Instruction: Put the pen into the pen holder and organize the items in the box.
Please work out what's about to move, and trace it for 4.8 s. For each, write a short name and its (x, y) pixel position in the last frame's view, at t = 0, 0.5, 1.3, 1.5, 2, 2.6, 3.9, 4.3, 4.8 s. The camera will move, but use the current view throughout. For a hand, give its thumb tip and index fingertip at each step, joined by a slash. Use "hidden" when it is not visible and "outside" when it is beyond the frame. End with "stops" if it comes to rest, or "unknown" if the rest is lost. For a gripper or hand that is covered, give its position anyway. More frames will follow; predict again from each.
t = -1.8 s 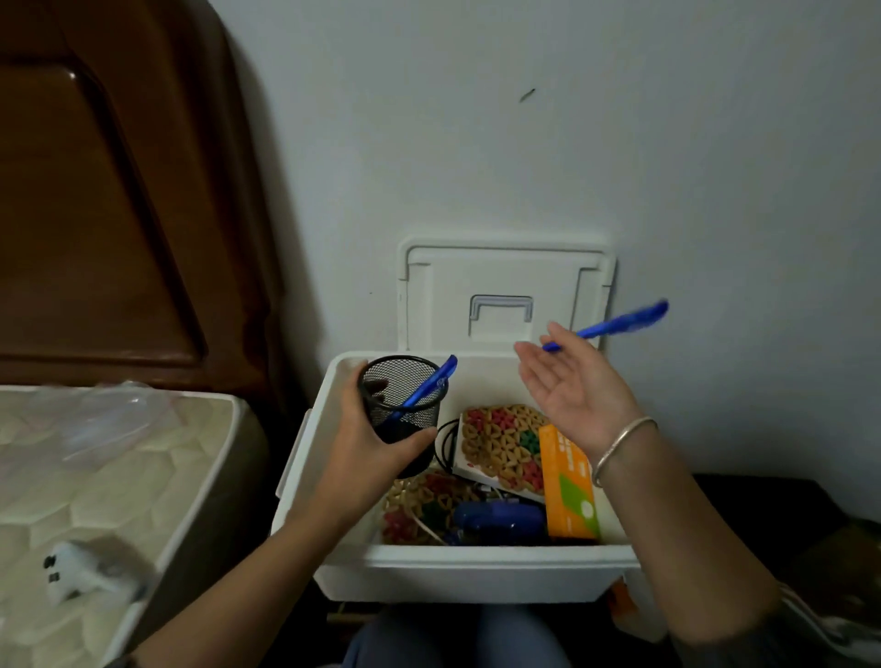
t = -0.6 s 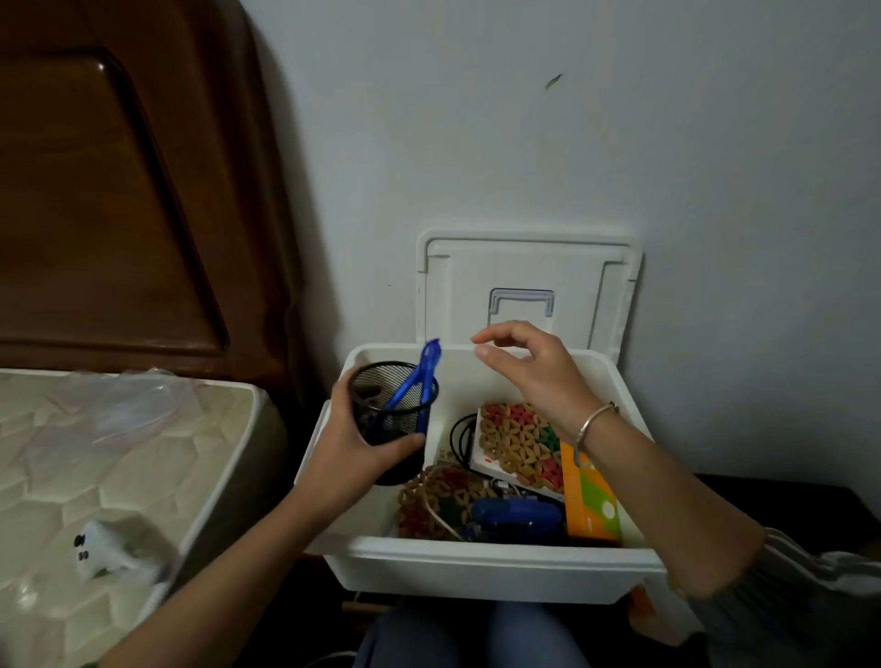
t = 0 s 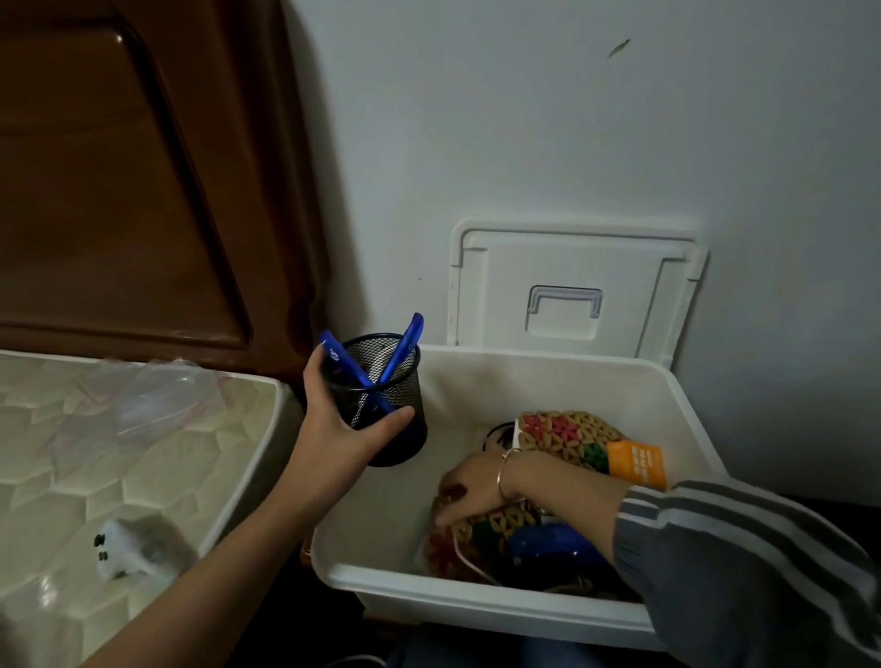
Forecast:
black mesh pen holder: (379, 397) (390, 371) (375, 369) (377, 370) (453, 397) (461, 421) (465, 449) stops
white remote control: hidden hidden (471, 475) (478, 473) (505, 468) (505, 468) (617, 426) (604, 484) (648, 546)
white cable: (465, 558) (465, 558) (465, 558) (465, 558) (465, 558) (465, 558) (525, 547) (513, 545) (575, 422)
left hand: (409, 417)/(333, 332) (417, 383)/(338, 318) (404, 380)/(326, 325) (402, 380)/(336, 330) (476, 414)/(431, 375) (479, 451)/(431, 403) (510, 469)/(511, 503) (496, 439)/(504, 453) (529, 291)/(543, 295)
right hand: (432, 519)/(452, 502) (454, 502)/(452, 490) (488, 470)/(463, 459) (491, 445)/(467, 451) (516, 452)/(496, 454) (508, 450)/(488, 450) (611, 401)/(625, 390) (587, 454)/(602, 444) (548, 486)/(520, 500)

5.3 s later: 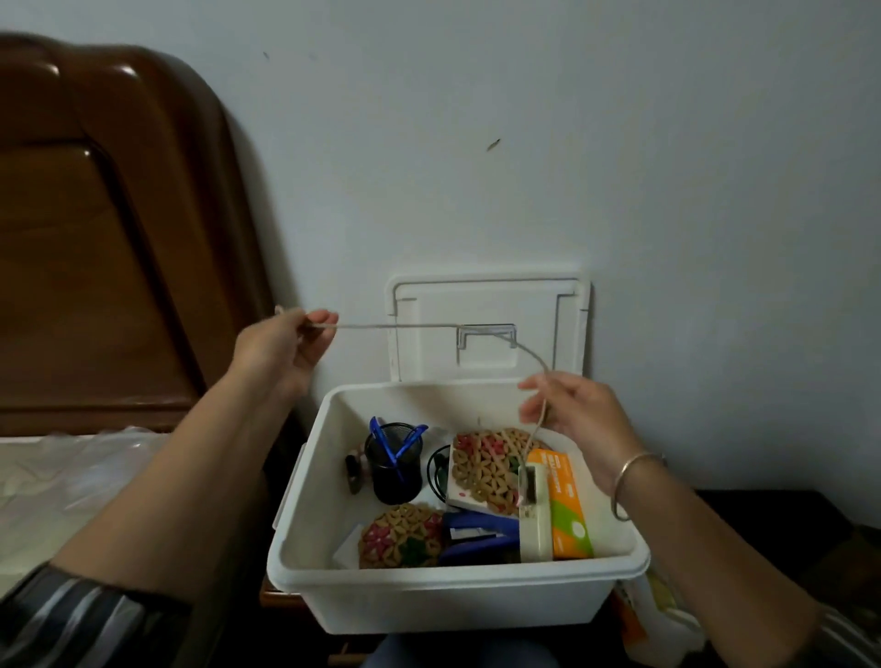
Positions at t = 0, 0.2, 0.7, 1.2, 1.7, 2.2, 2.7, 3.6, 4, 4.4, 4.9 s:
white cable: (461, 328) (489, 288) (492, 350) (481, 360) (550, 424) (526, 310) (494, 296) (471, 375) (475, 401) (467, 406) (394, 370)
left hand: (303, 311)/(312, 315) (352, 359)/(360, 363) (462, 369)/(481, 388) (273, 336)/(297, 346) (335, 445)/(343, 447) (405, 423)/(412, 418) (527, 405)/(520, 375) (460, 359)/(467, 388) (425, 399)/(428, 426) (410, 394)/(414, 422) (219, 345)/(219, 348)
right hand: (538, 377)/(519, 386) (543, 320)/(523, 323) (537, 298)/(517, 299) (639, 337)/(622, 331) (561, 259)/(556, 292) (547, 181)/(546, 210) (549, 118)/(534, 141) (471, 372)/(463, 375) (513, 388)/(508, 404) (500, 415)/(490, 401) (518, 394)/(521, 424)

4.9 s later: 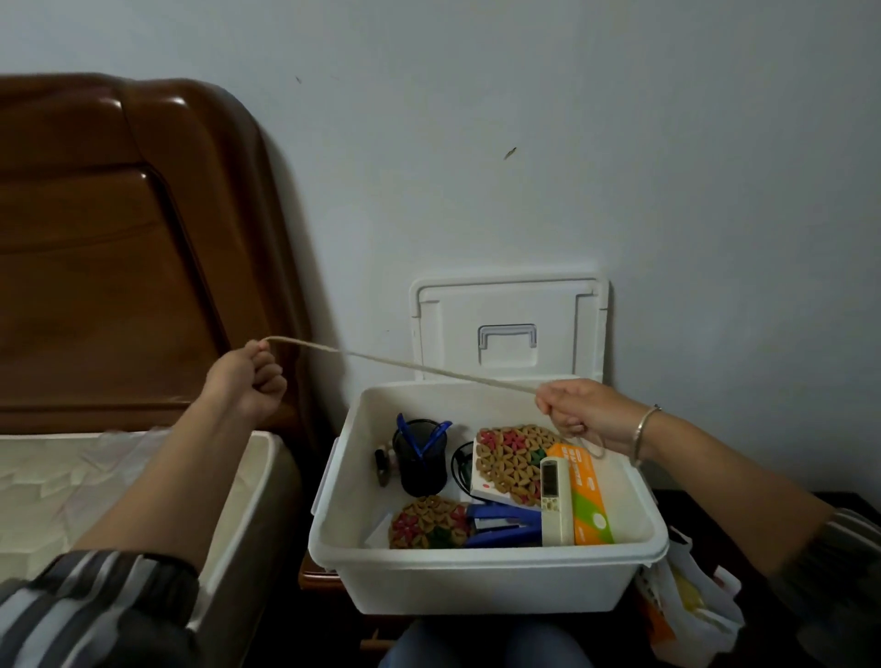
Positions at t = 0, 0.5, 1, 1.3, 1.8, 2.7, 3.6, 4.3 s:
white cable: (420, 368) (456, 340) (475, 374) (465, 406) (521, 407) (448, 408) (460, 433) (453, 429)
left hand: (262, 346)/(264, 348) (384, 370)/(389, 374) (462, 381)/(476, 395) (456, 392)/(460, 416) (461, 453)/(452, 490) (416, 400)/(393, 423) (423, 404)/(425, 447) (477, 456)/(463, 484)
right hand: (537, 389)/(540, 417) (487, 370)/(473, 373) (451, 380)/(439, 380) (471, 385)/(465, 387) (569, 351)/(583, 374) (446, 419)/(442, 384) (453, 421)/(451, 435) (457, 417)/(446, 422)

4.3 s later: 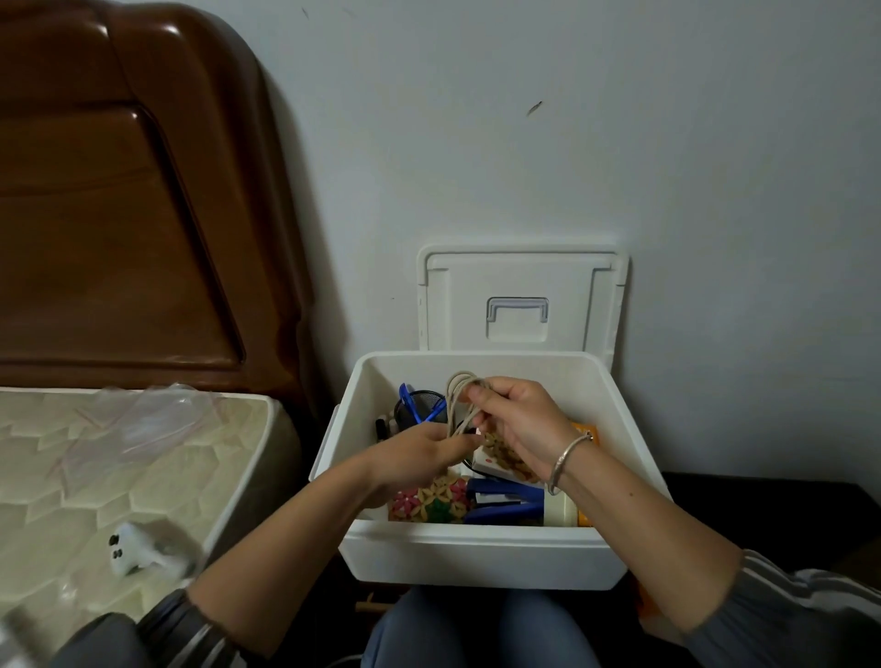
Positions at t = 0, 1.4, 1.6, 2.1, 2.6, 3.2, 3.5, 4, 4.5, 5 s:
black mesh pen holder: (420, 410) (420, 410) (420, 410) (420, 410) (420, 410) (427, 427) (429, 425) (433, 437) (431, 437) (430, 424)
white cable: (461, 402) (471, 422) (468, 421) (469, 412) (463, 407) (447, 389) (428, 400) (433, 405) (437, 410) (441, 414)
left hand: (485, 431)/(470, 459) (454, 418)/(442, 454) (451, 412)/(439, 449) (455, 415)/(451, 454) (467, 401)/(456, 429) (426, 418)/(405, 402) (420, 433)/(413, 417) (414, 436)/(408, 413) (418, 437)/(414, 421) (408, 429)/(404, 414)
right hand: (466, 389)/(455, 395) (474, 424)/(456, 414) (483, 414)/(465, 404) (477, 397)/(464, 393) (443, 364)/(461, 398) (460, 344)/(463, 348) (430, 359)/(432, 365) (404, 402)/(420, 401) (418, 418)/(412, 387) (485, 382)/(475, 367)

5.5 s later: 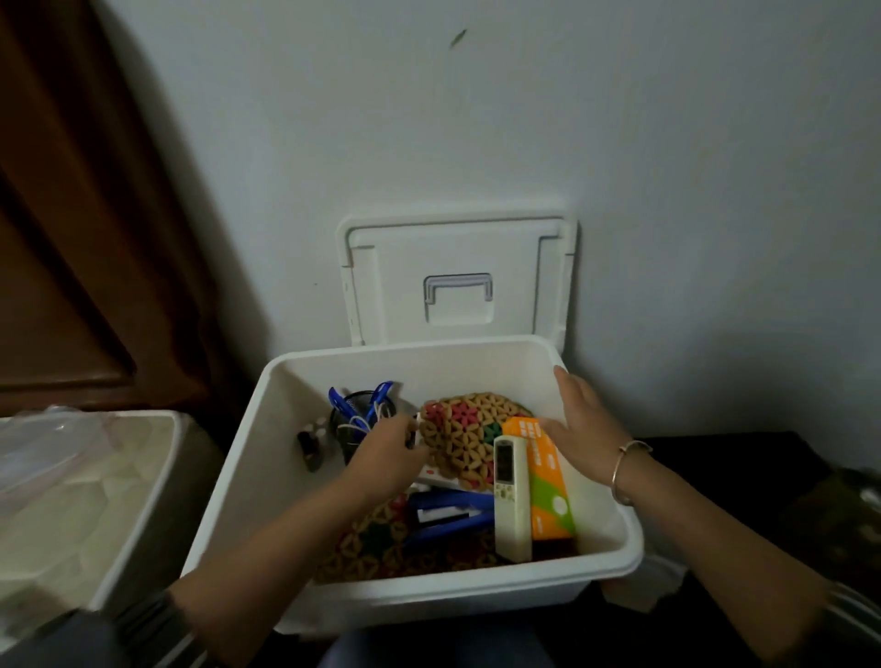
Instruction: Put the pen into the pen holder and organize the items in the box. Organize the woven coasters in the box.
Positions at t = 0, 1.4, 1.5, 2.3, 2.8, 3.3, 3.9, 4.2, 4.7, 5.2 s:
woven flower coaster: (471, 437) (489, 432) (491, 432) (440, 399) (300, 377) (290, 384) (296, 391) (305, 399) hidden hidden
woven flower coaster: hidden hidden hidden hidden (514, 562) (513, 571) (502, 527) (510, 467) (354, 410) (268, 381)
left hand: (428, 438)/(426, 435) (481, 413)/(469, 395) (476, 408)/(468, 387) (434, 366)/(436, 349) (253, 373)/(286, 364) (249, 381)/(279, 374) (257, 384)/(275, 373) (272, 387)/(286, 372) (272, 383)/(318, 391) (233, 380)/(247, 360)
right hand: (539, 415)/(555, 361) (559, 418)/(560, 361) (559, 418)/(560, 361) (562, 413)/(560, 361) (559, 423)/(554, 385) (444, 571)/(472, 539) (443, 505)/(466, 495) (503, 383)/(488, 393) (408, 362)/(395, 360) (378, 513)/(369, 489)

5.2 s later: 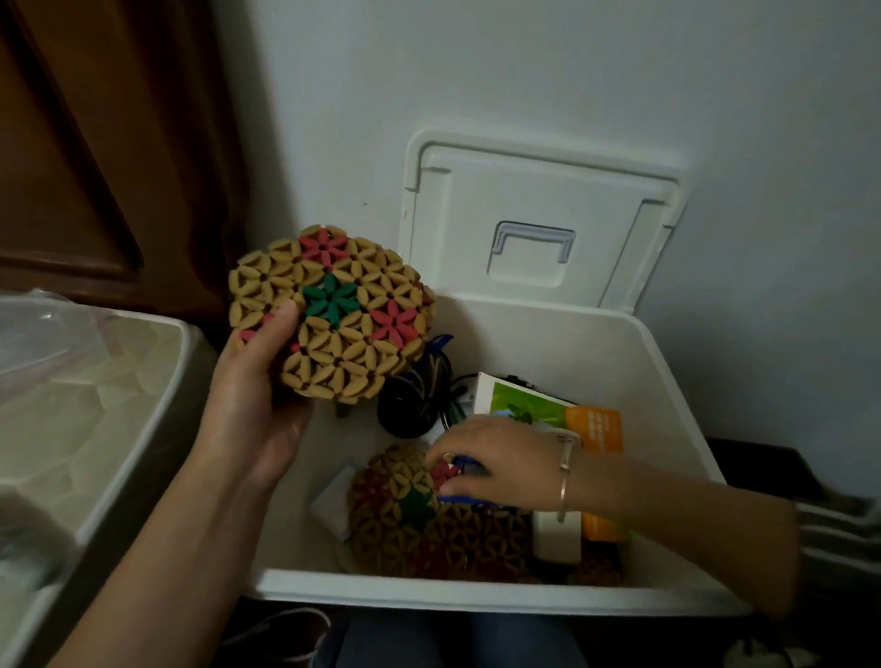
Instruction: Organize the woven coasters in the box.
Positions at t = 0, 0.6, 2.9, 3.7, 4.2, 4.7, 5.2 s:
woven flower coaster: (330, 314) (330, 320) (350, 334) hidden hidden hidden hidden
woven flower coaster: (410, 510) (421, 509) (548, 434) (548, 434) (548, 434) (557, 514) (526, 356)
woven flower coaster: (493, 545) (493, 545) (562, 562) (453, 370) (423, 375) (399, 357) (406, 374)
left hand: (294, 306)/(305, 283) (299, 314)/(303, 285) (331, 325)/(334, 295) (372, 337)/(399, 340) (382, 369)/(398, 357) (360, 353)/(368, 334) (386, 359)/(401, 349)
right hand: (437, 487)/(422, 456) (429, 465)/(428, 442) (529, 539)/(509, 544) (497, 340)/(489, 338) (450, 355)/(446, 337) (545, 495)/(536, 452) (531, 348)/(496, 334)

